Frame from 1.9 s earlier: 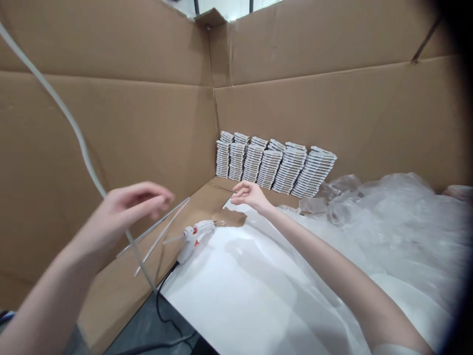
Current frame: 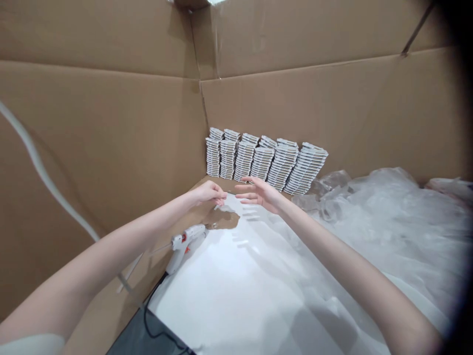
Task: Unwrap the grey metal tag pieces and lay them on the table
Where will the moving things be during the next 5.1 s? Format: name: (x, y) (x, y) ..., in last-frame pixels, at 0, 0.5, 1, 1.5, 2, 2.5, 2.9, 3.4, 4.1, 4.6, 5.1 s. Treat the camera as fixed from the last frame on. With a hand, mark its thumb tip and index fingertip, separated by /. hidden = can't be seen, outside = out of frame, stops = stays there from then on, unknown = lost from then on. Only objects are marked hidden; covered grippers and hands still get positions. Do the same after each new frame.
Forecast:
left hand: (232, 196)/(225, 203) (221, 219)/(229, 213) (213, 213)/(221, 213) (208, 210)/(217, 214) (228, 185)/(231, 176) (218, 170)/(221, 160) unknown
right hand: (249, 177)/(242, 179) (257, 176)/(251, 177) (253, 180)/(248, 180) (253, 182)/(248, 182) (256, 176)/(240, 180) (337, 183)/(288, 155) unknown

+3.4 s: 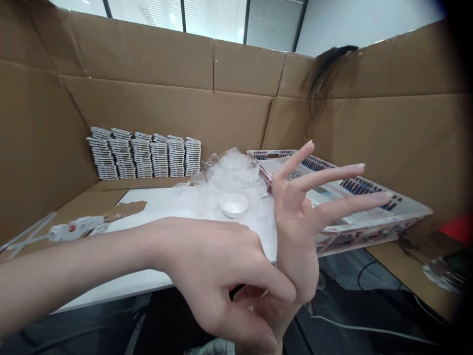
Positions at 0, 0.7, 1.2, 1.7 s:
left hand: outside/(252, 329) (285, 267)/(273, 254) (281, 193)/(286, 192) (294, 174)/(291, 180)
right hand: (262, 198)/(258, 164) (306, 198)/(306, 170) (372, 201)/(347, 198) (307, 203)/(307, 185)

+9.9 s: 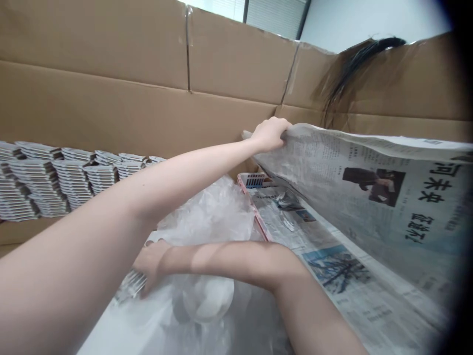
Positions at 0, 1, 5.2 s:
printed newspaper sheets: (362, 197) (366, 171) (336, 269)
first bundle of grey metal tags: (132, 285) (152, 291) (152, 291)
left hand: (280, 144)/(292, 135) (287, 136)/(294, 126) (260, 212)/(277, 211)
right hand: (134, 296)/(129, 276) (275, 203)/(283, 192) outside

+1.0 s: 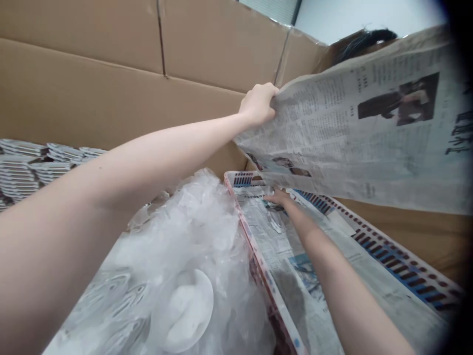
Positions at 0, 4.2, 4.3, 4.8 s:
printed newspaper sheets: (358, 133) (324, 246) (340, 280) (340, 280)
second bundle of grey metal tags: hidden hidden outside (33, 339)
left hand: (273, 115)/(279, 106) (250, 201)/(267, 199) (239, 192)/(259, 187) unknown

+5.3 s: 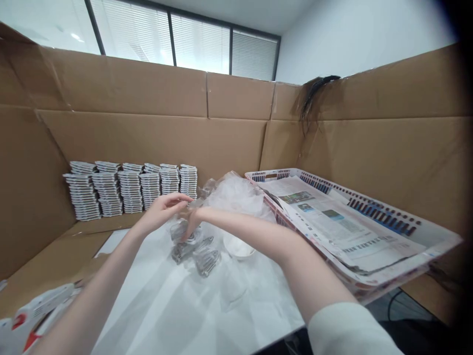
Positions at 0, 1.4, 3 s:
second bundle of grey metal tags: hidden (205, 221) (184, 251)
left hand: (187, 203)/(192, 202) (244, 182)/(247, 184) (163, 266)/(170, 256)

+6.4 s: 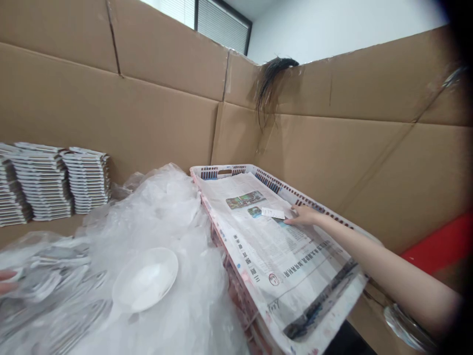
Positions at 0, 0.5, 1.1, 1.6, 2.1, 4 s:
printed newspaper sheets: (270, 237) (270, 237) (271, 239) (277, 223) (282, 212) (292, 157)
small white paper label: (273, 213) (268, 214) (273, 214) (275, 192) (297, 185) (279, 242)
right hand: (284, 221)/(288, 210) (275, 219)/(269, 210) (279, 223)/(280, 218) (281, 203)/(281, 198) (312, 212)/(299, 190) (257, 210)/(258, 202)

